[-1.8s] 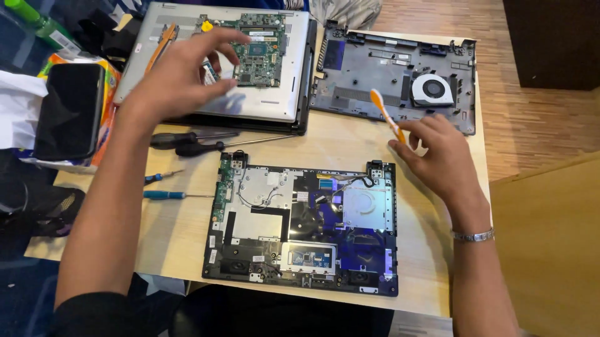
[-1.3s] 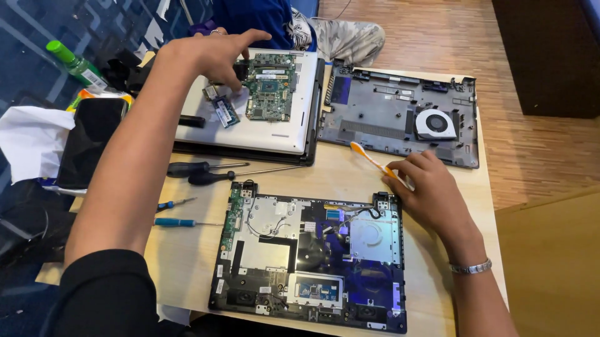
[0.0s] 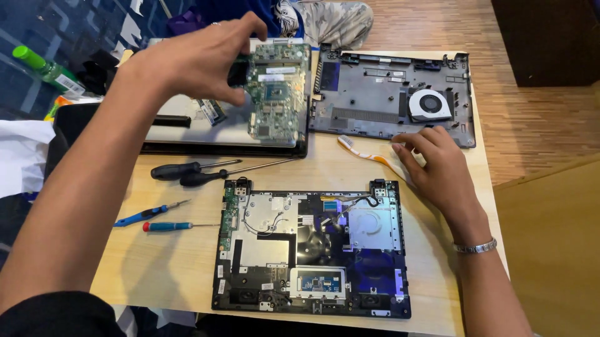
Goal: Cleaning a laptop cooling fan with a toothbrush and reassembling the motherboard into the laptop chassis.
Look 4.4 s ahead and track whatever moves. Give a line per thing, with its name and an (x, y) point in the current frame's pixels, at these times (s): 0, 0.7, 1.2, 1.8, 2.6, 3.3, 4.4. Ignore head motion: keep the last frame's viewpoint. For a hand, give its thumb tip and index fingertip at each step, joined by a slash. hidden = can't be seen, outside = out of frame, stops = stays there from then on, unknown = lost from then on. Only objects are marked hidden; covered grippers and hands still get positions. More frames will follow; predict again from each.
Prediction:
green laptop motherboard: (273, 90) (336, 222) (315, 215) (325, 207) (331, 190) (327, 198) (302, 217)
left hand: (242, 101)/(260, 43) (291, 206)/(331, 182) (272, 218)/(281, 185) (293, 214)/(300, 174) (290, 191)/(295, 175) (289, 199)/(282, 178) (275, 224)/(258, 193)
right hand: (396, 147)/(396, 142) (387, 164)/(386, 166) (358, 207)/(356, 205) (359, 225)/(365, 198) (367, 219)/(373, 178) (367, 218)/(372, 182) (342, 232)/(340, 201)

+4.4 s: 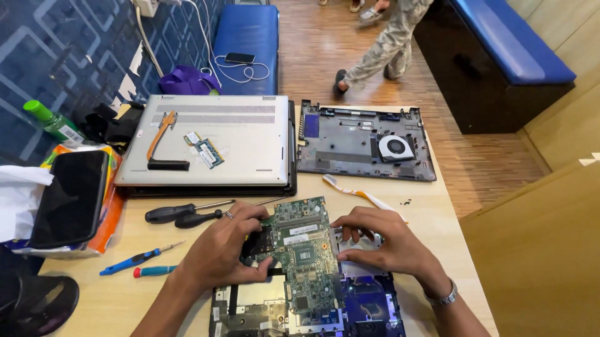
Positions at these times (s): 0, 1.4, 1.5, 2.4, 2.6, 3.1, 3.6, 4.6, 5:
green laptop motherboard: (299, 249) (302, 256) (302, 255) (348, 268) (352, 265) (353, 265) (347, 264) (352, 257) (351, 256)
left hand: (272, 259)/(257, 229) (274, 265)/(256, 239) (274, 264)/(255, 238) (318, 273)/(308, 255) (320, 272)/(312, 254) (322, 272)/(316, 253) (318, 269)/(315, 247) (321, 261)/(319, 240) (320, 266)/(321, 233)
right hand: (337, 259)/(332, 230) (412, 205)/(412, 208) (420, 202)/(419, 204) (419, 201)/(419, 194) (420, 202)/(418, 194) (417, 203)/(414, 198) (395, 271)/(389, 257) (388, 285)/(384, 256) (392, 280)/(381, 251)

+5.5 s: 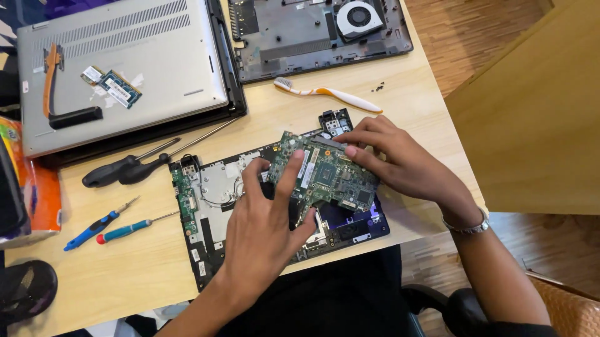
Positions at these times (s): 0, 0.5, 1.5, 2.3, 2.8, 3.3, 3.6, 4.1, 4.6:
green laptop motherboard: (317, 175) (308, 175) (322, 193) (321, 199) (322, 199) (320, 194) (319, 193) (322, 198) (325, 199)
left hand: (310, 207)/(297, 153) (274, 189)/(306, 124) (324, 163)/(363, 171) (330, 166)/(367, 166) (322, 173)/(369, 182) (297, 251)/(298, 185) (298, 238)/(290, 184) (300, 249)/(288, 193) (299, 248)/(292, 198)
right hand: (347, 152)/(331, 140) (360, 179)/(344, 181) (395, 175)/(383, 173) (389, 176)/(380, 176) (380, 188)/(376, 183) (376, 191)/(371, 182) (373, 192)/(369, 182) (376, 190)/(372, 187) (378, 188)/(376, 188)

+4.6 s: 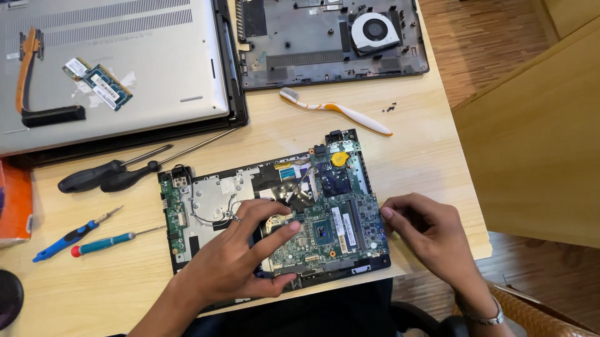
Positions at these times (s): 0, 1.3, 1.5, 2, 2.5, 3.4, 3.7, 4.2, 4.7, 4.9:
green laptop motherboard: (329, 223) (316, 240) (313, 235) (297, 226) stops
left hand: (297, 274)/(297, 227) (305, 259)/(290, 181) (293, 236)/(277, 165) (269, 198)/(258, 148) (262, 190)/(258, 155) (257, 188)/(257, 166) (254, 185)/(257, 168) (260, 193)/(263, 174) (269, 201)/(271, 177) (269, 203)/(272, 181)
right hand: (384, 213)/(382, 213) (349, 284)/(351, 287) (338, 288)/(336, 291) (314, 281)/(317, 296) (326, 281)/(334, 283) (380, 262)/(388, 241) (383, 258)/(385, 239) (385, 255)/(388, 238) (382, 259)/(388, 239) (382, 259)/(388, 243)

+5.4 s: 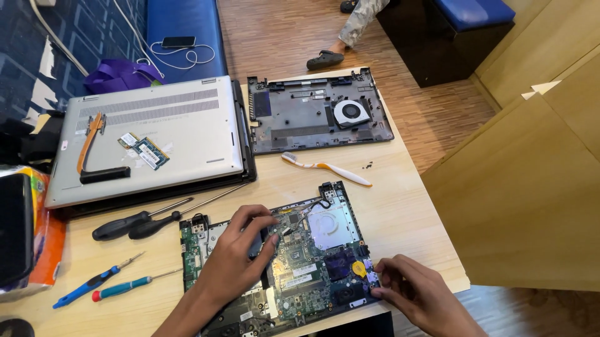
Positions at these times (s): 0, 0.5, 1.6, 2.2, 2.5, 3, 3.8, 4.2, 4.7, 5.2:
left hand: (277, 239)/(279, 222) (279, 239)/(279, 223) (272, 233)/(274, 221) (268, 227)/(271, 220) (267, 224)/(269, 220) (268, 225)/(269, 224) (270, 227)/(270, 226) (272, 231)/(271, 228) stops
right hand: (373, 291)/(378, 276) (373, 290)/(376, 277) (373, 292)/(368, 257) (373, 292)/(368, 256) (374, 293)/(371, 262) (375, 294)/(377, 271) (380, 287)/(381, 277) (379, 291)/(378, 282) (376, 287)/(378, 283) (378, 281)/(375, 269)

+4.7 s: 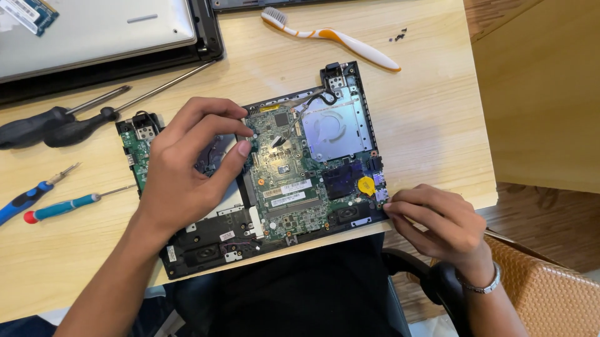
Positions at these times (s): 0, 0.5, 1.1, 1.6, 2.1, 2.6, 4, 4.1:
left hand: (247, 141)/(249, 136) (251, 147)/(251, 137) (260, 152)/(260, 140) (237, 140)/(244, 137) (245, 135)/(243, 128) (235, 152)/(233, 141) (219, 143)/(203, 139) (219, 143)/(201, 140)
right hand: (387, 210)/(391, 206) (390, 202)/(388, 188) (378, 203)/(375, 176) (377, 204)/(374, 176) (377, 201)/(374, 177) (371, 210)/(379, 178) (392, 208)/(398, 169) (393, 209)/(398, 171)

